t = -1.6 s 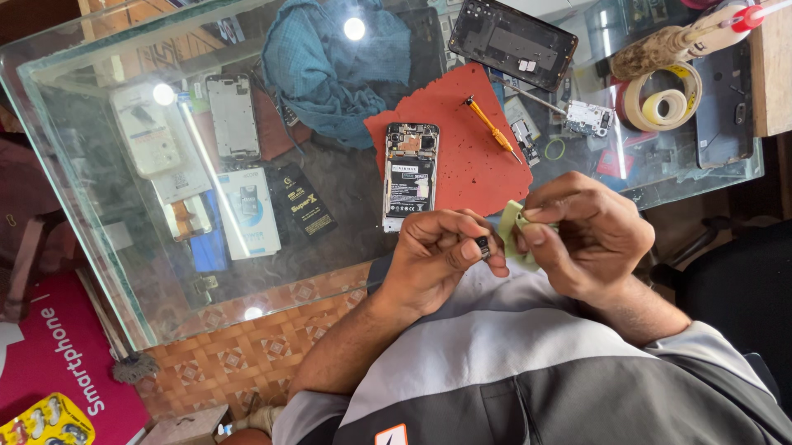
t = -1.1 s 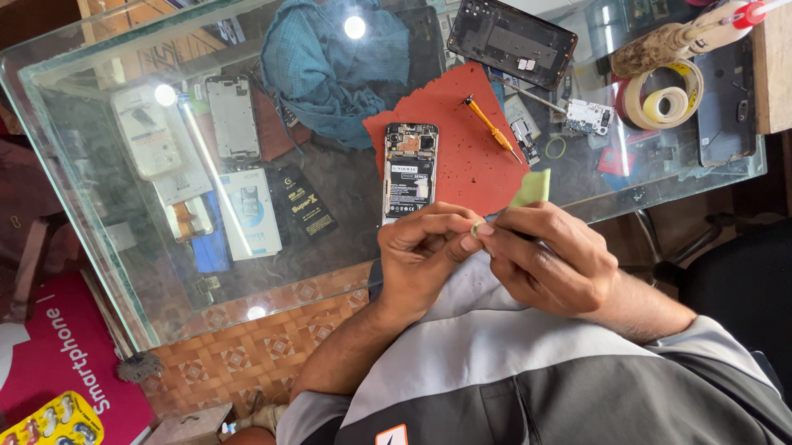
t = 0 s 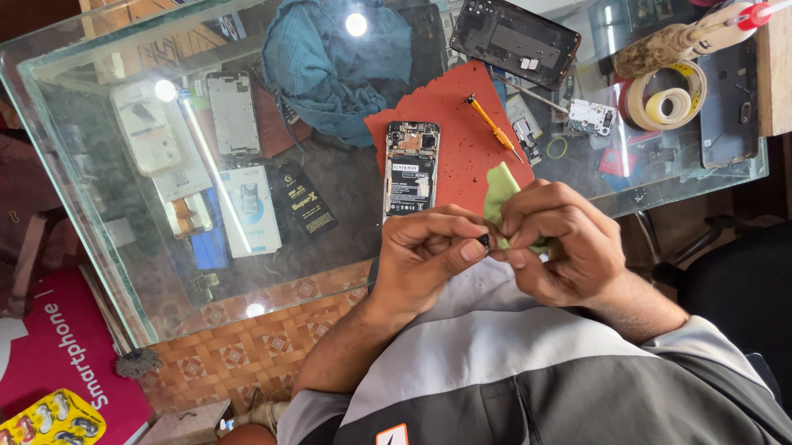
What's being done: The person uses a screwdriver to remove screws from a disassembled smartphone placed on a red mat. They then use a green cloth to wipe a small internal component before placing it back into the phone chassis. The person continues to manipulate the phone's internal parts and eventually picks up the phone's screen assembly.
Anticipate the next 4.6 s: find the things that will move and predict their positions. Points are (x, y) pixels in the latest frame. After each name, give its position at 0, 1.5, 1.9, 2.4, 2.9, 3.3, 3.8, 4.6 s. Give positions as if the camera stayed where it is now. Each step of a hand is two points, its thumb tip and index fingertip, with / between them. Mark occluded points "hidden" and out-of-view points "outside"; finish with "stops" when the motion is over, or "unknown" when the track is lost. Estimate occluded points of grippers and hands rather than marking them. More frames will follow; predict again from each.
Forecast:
light green cloth: (501, 198) (501, 191) (499, 191) (506, 173) (478, 243) (507, 220) (488, 214) (522, 191)
small black phone component: (484, 242) (485, 235) (478, 229) (476, 223) (478, 228) (479, 232) (482, 226) (482, 238)
left hand: (476, 251)/(480, 233) (481, 245)/(478, 229) (474, 243)/(471, 224) (470, 232)/(468, 218) (471, 227)/(465, 219) (468, 243)/(472, 223) (475, 235)/(474, 218) (473, 248)/(477, 226)
right hand: (504, 241)/(520, 229) (494, 220)/(501, 226) (487, 213)/(491, 222) (495, 210)/(485, 219) (479, 214)/(486, 214) (513, 213)/(527, 214) (502, 209)/(502, 209) (511, 219)/(524, 218)

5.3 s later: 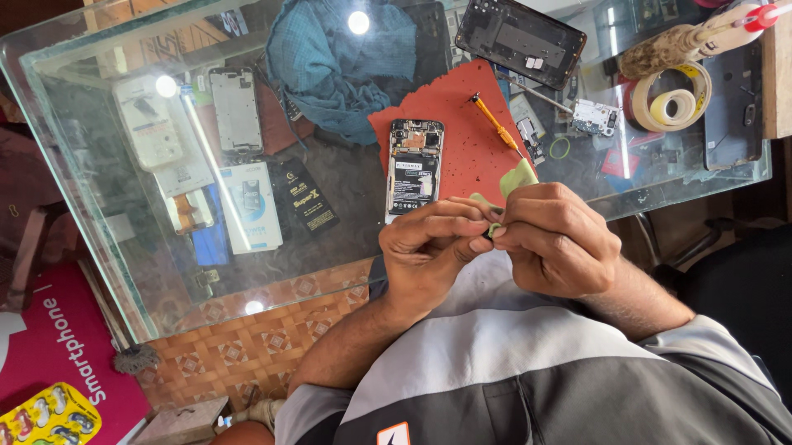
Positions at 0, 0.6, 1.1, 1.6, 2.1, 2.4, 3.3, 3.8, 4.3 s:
light green cloth: (516, 182) (502, 185) (496, 188) (503, 183) (506, 181) (512, 224) (518, 206) hidden hidden
small black phone component: (489, 232) (487, 230) (488, 235) (492, 238) (490, 232) (469, 229) (474, 191) (465, 184) (470, 195)
left hand: (485, 247)/(479, 228) (486, 243)/(478, 225) (485, 249)/(480, 232) (489, 250)/(485, 233) (487, 244)/(481, 226) (462, 241)/(461, 223) (470, 200)/(470, 181) (461, 194)/(458, 176) (466, 205)/(463, 191)
right hand: (502, 212)/(504, 223) (499, 204)/(504, 217) (512, 213)/(503, 224) (507, 211)/(511, 227) (509, 207)/(508, 217) (540, 187)/(540, 194) (488, 182)/(493, 179) (480, 185)/(480, 183) (487, 187)/(485, 195)

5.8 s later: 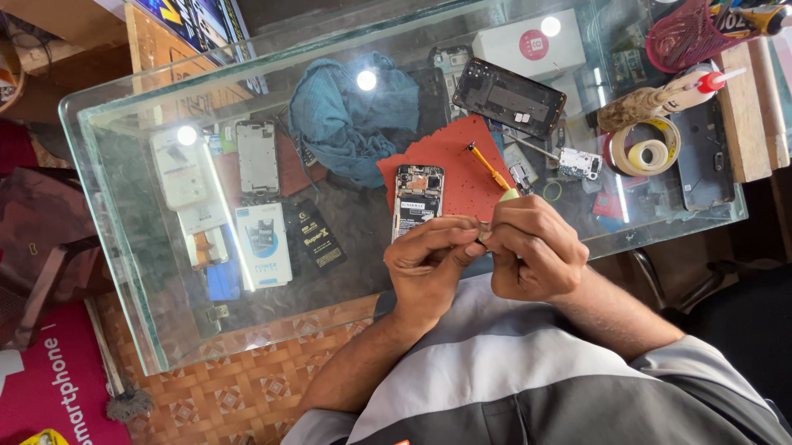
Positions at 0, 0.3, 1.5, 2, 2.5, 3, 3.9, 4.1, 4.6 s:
light green cloth: (510, 195) (513, 199) (484, 206) (558, 191) (548, 175) (557, 178) stops
small black phone component: (480, 241) (482, 243) (488, 244) (485, 285) (459, 237) (442, 207) (454, 168) (457, 169) (449, 182)
left hand: (477, 247)/(475, 234) (480, 252)/(475, 236) (488, 258)/(482, 240) (472, 291)/(481, 270) (508, 384)/(510, 382) (443, 213)/(434, 200) (453, 203)/(385, 159) (449, 196)/(391, 152) (446, 198)/(430, 171)
right hand: (502, 223)/(496, 229) (501, 220)/(497, 233) (505, 225)/(506, 236) (578, 151)/(581, 153) (557, 155)/(555, 147) (450, 214)/(452, 208) (462, 168)/(470, 165) (466, 167)/(470, 166) (452, 184)/(459, 176)

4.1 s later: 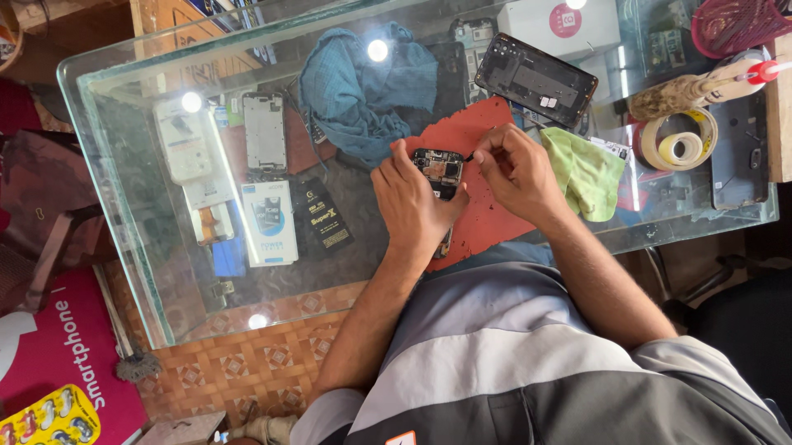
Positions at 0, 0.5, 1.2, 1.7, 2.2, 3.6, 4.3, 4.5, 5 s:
small black phone component: (470, 157) (463, 171) (458, 174) (456, 175) (460, 179) (471, 177) (467, 173) hidden hidden
opened smartphone chassis with battery: (437, 195) (440, 211) (439, 214) (439, 215) (442, 211) (448, 205) (453, 203) (451, 205) (448, 207)
left hand: (461, 185)/(402, 137) (458, 187)/(443, 158) (450, 184)/(449, 171) (457, 181)/(451, 174) (457, 185)/(450, 176) (462, 188)/(458, 169) (454, 190)/(456, 163) (449, 187)/(442, 145) (450, 191)/(444, 151)
right hand: (480, 155)/(485, 154) (466, 173)/(474, 164) (462, 177)/(472, 169) (462, 179)/(473, 170) (468, 182)/(466, 168) (474, 185)/(476, 169) (470, 180)/(473, 164) (463, 181)/(473, 162) (462, 175)/(466, 166)

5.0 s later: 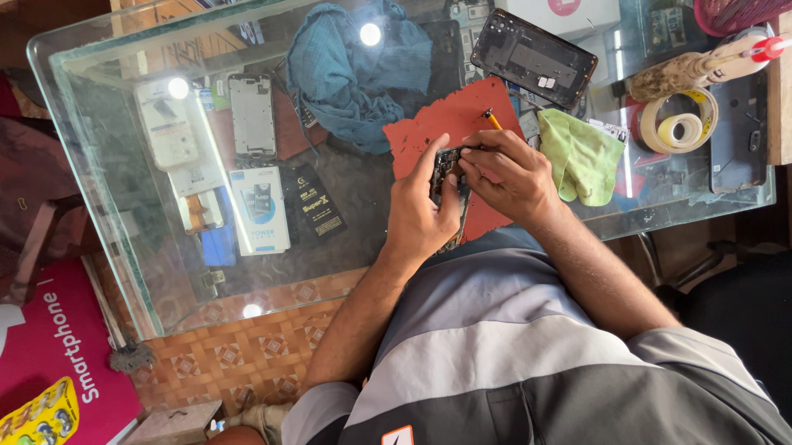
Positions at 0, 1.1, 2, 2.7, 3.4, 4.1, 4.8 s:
opened smartphone chassis with battery: (450, 195) (449, 204) (476, 210) (469, 229) (464, 228) (460, 208) (460, 211)
left hand: (451, 177)/(445, 135) (453, 178)/(450, 147) (481, 214)/(475, 178) (465, 202)/(459, 163) (462, 204)/(459, 175) (462, 189)/(455, 163) (461, 192)/(456, 157)
right hand: (464, 161)/(468, 151) (465, 170)/(474, 149) (492, 201)/(489, 182) (493, 193)/(493, 166) (477, 201)/(487, 188) (474, 185)/(478, 165) (473, 189)/(476, 180)

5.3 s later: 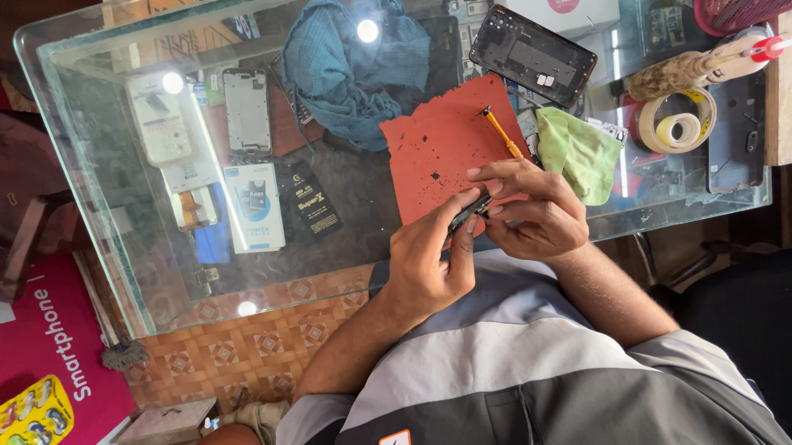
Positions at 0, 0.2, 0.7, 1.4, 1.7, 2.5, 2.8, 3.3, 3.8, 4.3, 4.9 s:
light green cloth: (580, 153) (580, 153) (580, 153) (580, 153) (580, 153) (580, 153) (580, 153) (580, 153) (580, 153) (576, 140) (656, 116)
opened smartphone chassis with battery: (465, 219) (471, 220) (475, 218) (472, 227) (472, 231) (471, 226) (470, 226) (470, 227) (433, 211) (439, 171) (436, 174)
left hand: (471, 217)/(470, 189) (472, 220)/(475, 193) (467, 220)/(473, 192) (472, 213)/(471, 180) (472, 214)/(474, 182) (475, 211)/(476, 185) (472, 208)/(472, 181) (475, 209)/(472, 186) (419, 167)/(419, 160) (393, 156)/(384, 147) (443, 194)/(379, 144)
right hand: (476, 210)/(503, 209) (482, 207)/(503, 208) (489, 206)/(502, 205) (485, 207)/(489, 177) (486, 209)/(489, 183) (487, 208)/(488, 190) (485, 205)/(484, 188) (483, 195)/(487, 189) (559, 137)/(543, 129) (557, 162)/(573, 142) (652, 136)/(656, 125)

